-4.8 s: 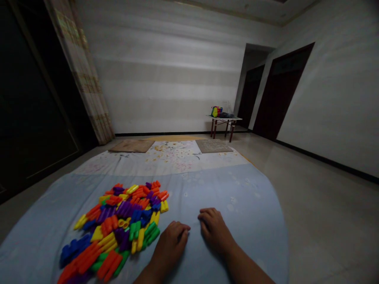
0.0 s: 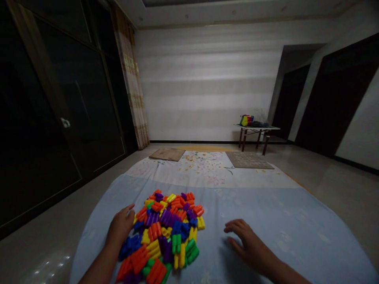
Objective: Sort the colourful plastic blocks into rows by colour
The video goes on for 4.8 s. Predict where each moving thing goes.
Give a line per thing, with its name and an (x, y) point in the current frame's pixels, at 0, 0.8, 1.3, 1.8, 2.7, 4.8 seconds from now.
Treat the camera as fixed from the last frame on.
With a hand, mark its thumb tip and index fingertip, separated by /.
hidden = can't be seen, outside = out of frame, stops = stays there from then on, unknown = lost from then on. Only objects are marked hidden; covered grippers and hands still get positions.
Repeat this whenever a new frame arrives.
pile of colourful plastic blocks: (162, 232) (156, 240) (169, 242) (174, 243) (195, 238) (214, 227)
left hand: (133, 210)/(135, 206) (132, 220)/(137, 216) (132, 217)/(136, 214) (125, 217)/(135, 215) (133, 216)/(135, 213) outside
right hand: (231, 239)/(225, 234) (138, 215)/(144, 204) (172, 216)/(173, 208) (168, 212)/(168, 201) (162, 276)/(158, 253) outside

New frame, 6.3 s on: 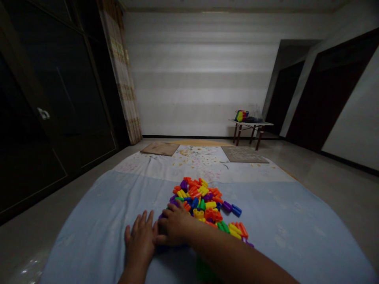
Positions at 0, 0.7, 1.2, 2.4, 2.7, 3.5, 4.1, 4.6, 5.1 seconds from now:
pile of colourful plastic blocks: (204, 211) (200, 224) (215, 234) (213, 226) (212, 217) (206, 217) (208, 223) stops
left hand: (153, 227)/(152, 214) (155, 227)/(152, 214) (160, 225)/(152, 213) (159, 221)/(152, 210) (158, 221)/(151, 211) (158, 220)/(150, 210) (155, 222)/(148, 211) (152, 223)/(146, 212) unknown
right hand: (155, 242)/(157, 223) (168, 196)/(172, 183) (195, 199)/(198, 191) outside/(194, 283) (201, 259)/(194, 231) (219, 277)/(214, 222) (256, 217)/(255, 202) (261, 226)/(260, 212) (262, 221)/(261, 211)

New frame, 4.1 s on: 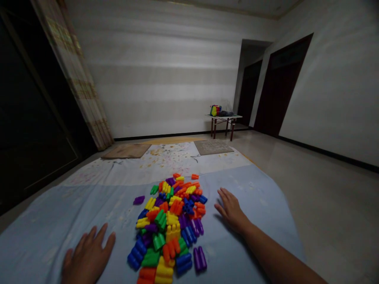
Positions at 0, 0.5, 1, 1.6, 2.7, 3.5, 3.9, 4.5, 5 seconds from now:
pile of colourful plastic blocks: (169, 224) (169, 224) (169, 224) (172, 214) (164, 226) (156, 234) (153, 235) (152, 227) (151, 231)
right hand: (215, 205)/(216, 191) (220, 212)/(221, 199) (221, 208)/(221, 198) (183, 175)/(186, 173) (181, 190)/(179, 194) (176, 219)/(179, 205) (170, 222)/(175, 206) (172, 235)/(171, 218) (167, 244)/(167, 220)

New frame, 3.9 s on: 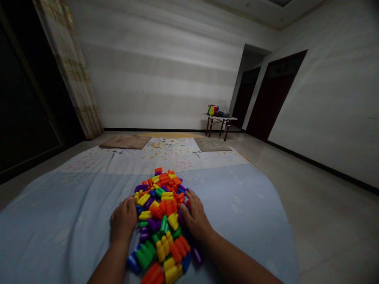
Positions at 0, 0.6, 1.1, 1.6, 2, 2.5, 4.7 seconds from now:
pile of colourful plastic blocks: (161, 221) (160, 214) (161, 217) (164, 222) (169, 222) (164, 218) (163, 213)
left hand: (131, 203)/(135, 199) (136, 199)/(137, 196) (146, 195)/(143, 188) (150, 204)/(152, 200) (179, 207)/(180, 202) (129, 195)/(132, 192) (123, 207)/(128, 207)
right hand: (181, 208)/(184, 195) (185, 219)/(182, 205) (181, 227)/(179, 206) (188, 214)/(185, 203) (193, 213)/(189, 202) (178, 246)/(178, 211) unknown

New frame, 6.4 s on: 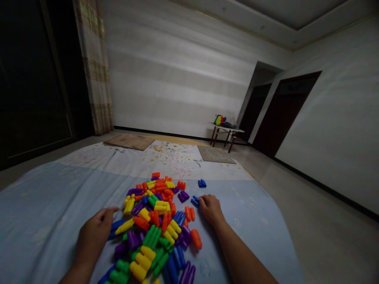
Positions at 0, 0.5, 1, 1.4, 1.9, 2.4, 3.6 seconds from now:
blue plastic block: (195, 201) (197, 200) (205, 195) stops
purple plastic block: (183, 196) (183, 196) (183, 196) (183, 196) (183, 196) (182, 196) (225, 184)
right hand: (200, 199)/(199, 201) (201, 205)/(199, 198) (206, 199)/(207, 193) (206, 198)/(207, 194) (200, 197)/(199, 193) (185, 198)/(185, 195) (224, 188)/(226, 184)

